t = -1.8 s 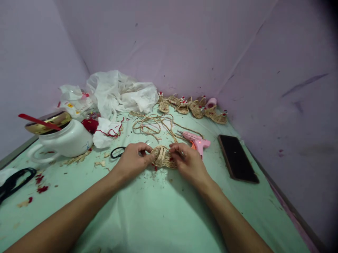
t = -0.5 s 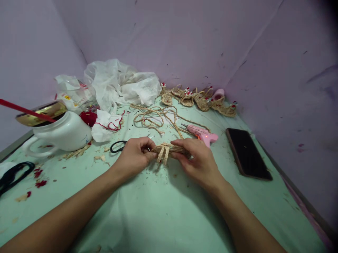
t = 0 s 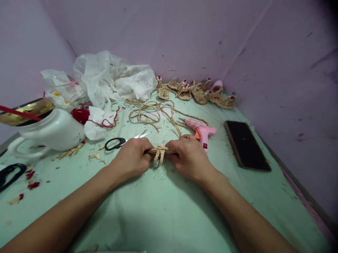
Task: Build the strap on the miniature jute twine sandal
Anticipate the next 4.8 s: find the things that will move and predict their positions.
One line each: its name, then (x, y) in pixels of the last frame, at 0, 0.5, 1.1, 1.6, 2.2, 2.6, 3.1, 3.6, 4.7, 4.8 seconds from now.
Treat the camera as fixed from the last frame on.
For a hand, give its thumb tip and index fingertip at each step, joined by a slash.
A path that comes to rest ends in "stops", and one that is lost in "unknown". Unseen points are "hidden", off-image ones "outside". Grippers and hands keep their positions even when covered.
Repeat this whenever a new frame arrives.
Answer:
miniature jute twine sandal: (163, 152) (161, 152) (163, 150) (163, 153) (162, 155) (169, 144) (164, 150) (162, 152) (162, 160) (162, 160)
left hand: (148, 155)/(153, 159) (146, 156)/(149, 161) (148, 154)/(150, 158) (148, 156)/(153, 160) (147, 157)/(151, 160) (156, 150)/(156, 150) (149, 136)/(150, 134) (155, 138)/(155, 142) (135, 128)/(137, 127) (135, 128)/(137, 127)
right hand: (172, 155)/(168, 157) (173, 157)/(167, 159) (171, 155)/(161, 149) (170, 157)/(162, 155) (171, 160)/(166, 160) (169, 152)/(166, 137) (165, 150)/(168, 142) (164, 153)/(166, 145) (176, 145)/(177, 144) (182, 141)/(181, 141)

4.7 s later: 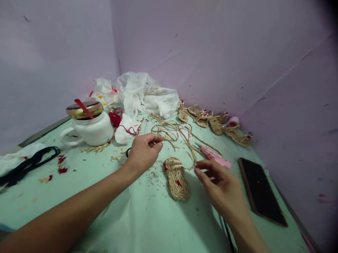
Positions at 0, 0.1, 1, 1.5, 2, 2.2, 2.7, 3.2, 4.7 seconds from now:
miniature jute twine sandal: (177, 179) (177, 179) (177, 179) (178, 180) (178, 184) (177, 185) (176, 186) (176, 187) (172, 177)
left hand: (163, 143)/(164, 142) (163, 143)/(164, 142) (169, 159)/(173, 156) (178, 166)/(182, 151) (176, 172)/(185, 170) (177, 170)/(185, 172) (176, 171)/(185, 174) (176, 174)/(184, 172) (171, 160)/(172, 161)
right hand: (198, 169)/(196, 168) (204, 167)/(201, 167) (191, 172)/(187, 173) (186, 172)/(183, 166) (186, 177)/(185, 169) (186, 177)/(184, 169) (186, 179)/(184, 170) (184, 178)/(182, 170) (220, 163)/(225, 177)

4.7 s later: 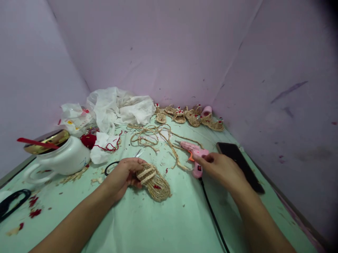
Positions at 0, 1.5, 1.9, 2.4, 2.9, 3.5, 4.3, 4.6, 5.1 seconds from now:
miniature jute twine sandal: (154, 183) (149, 172) (149, 173) (150, 172) (150, 172) (151, 169) stops
pink hot glue gun: (197, 153) (196, 154) (190, 162) (188, 164) (186, 165) stops
left hand: (146, 168)/(149, 168) (141, 161)/(139, 163) (142, 161)/(141, 161) (143, 161)/(143, 162) (143, 162)/(143, 162) (143, 160)/(141, 158) stops
right hand: (195, 156)/(204, 167) (187, 164)/(182, 167) (183, 173)/(181, 178) (183, 174)/(185, 182) (180, 174)/(181, 180) (182, 173)/(182, 180) (181, 175)/(186, 182) (182, 175)/(182, 179) (181, 175)/(180, 179)

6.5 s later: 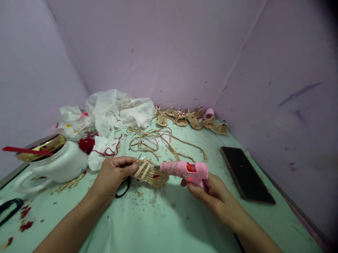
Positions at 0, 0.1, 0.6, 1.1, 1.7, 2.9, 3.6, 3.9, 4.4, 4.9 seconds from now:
miniature jute twine sandal: (151, 174) (151, 174) (152, 175) (151, 174) (151, 174) (158, 195) stops
pink hot glue gun: (190, 171) (188, 172) (187, 171) (190, 171) (201, 162) (205, 155) stops
left hand: (141, 165)/(142, 163) (142, 166)/(142, 163) (144, 167)/(142, 164) (142, 165)/(141, 162) (141, 166)/(141, 162) (138, 207)/(156, 181) (140, 204)/(154, 192) (140, 205)/(154, 192) (130, 208)/(152, 182) (131, 207)/(153, 179)
right hand: (187, 185)/(182, 184) (186, 185)/(181, 184) (186, 184)/(183, 184) (189, 183)/(187, 185) (198, 172)/(201, 179) (163, 215)/(162, 171) (164, 211)/(156, 172) (165, 211)/(156, 170) (166, 213)/(155, 176) (163, 211)/(154, 185)

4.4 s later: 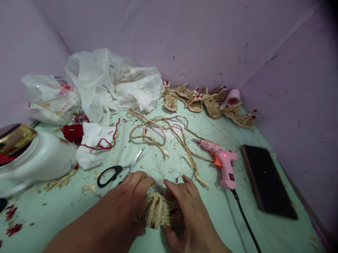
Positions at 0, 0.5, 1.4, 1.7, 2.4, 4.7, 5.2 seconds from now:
red yarn ball: (73, 134) (73, 134) (73, 134) (73, 134) (100, 151) stops
small white tissue: (96, 143) (96, 143) (96, 143) (98, 136) (173, 184) (99, 134) hidden
left hand: (131, 225)/(158, 190) (133, 222)/(159, 187) (97, 159)/(101, 147) (86, 153)/(89, 140) (172, 190)/(169, 191) unknown
right hand: (173, 225)/(163, 185) (171, 223)/(161, 197) (172, 219)/(171, 181) (171, 217)/(177, 176) (171, 228)/(166, 184) (165, 223)/(177, 181) (200, 194)/(204, 184)

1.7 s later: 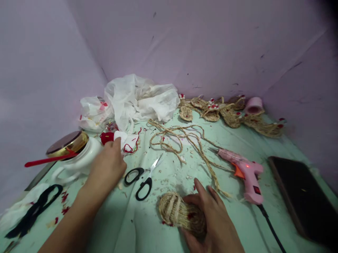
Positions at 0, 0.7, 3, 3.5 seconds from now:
red yarn ball: (107, 138) (132, 153) (128, 155) (128, 155)
small white tissue: (126, 142) (196, 189) (129, 140) hidden
left hand: (118, 155)/(120, 145) (191, 192)/(188, 194) unknown
right hand: (191, 223)/(195, 180) (191, 234)/(185, 187) (185, 227)/(195, 185) (220, 201)/(225, 193)

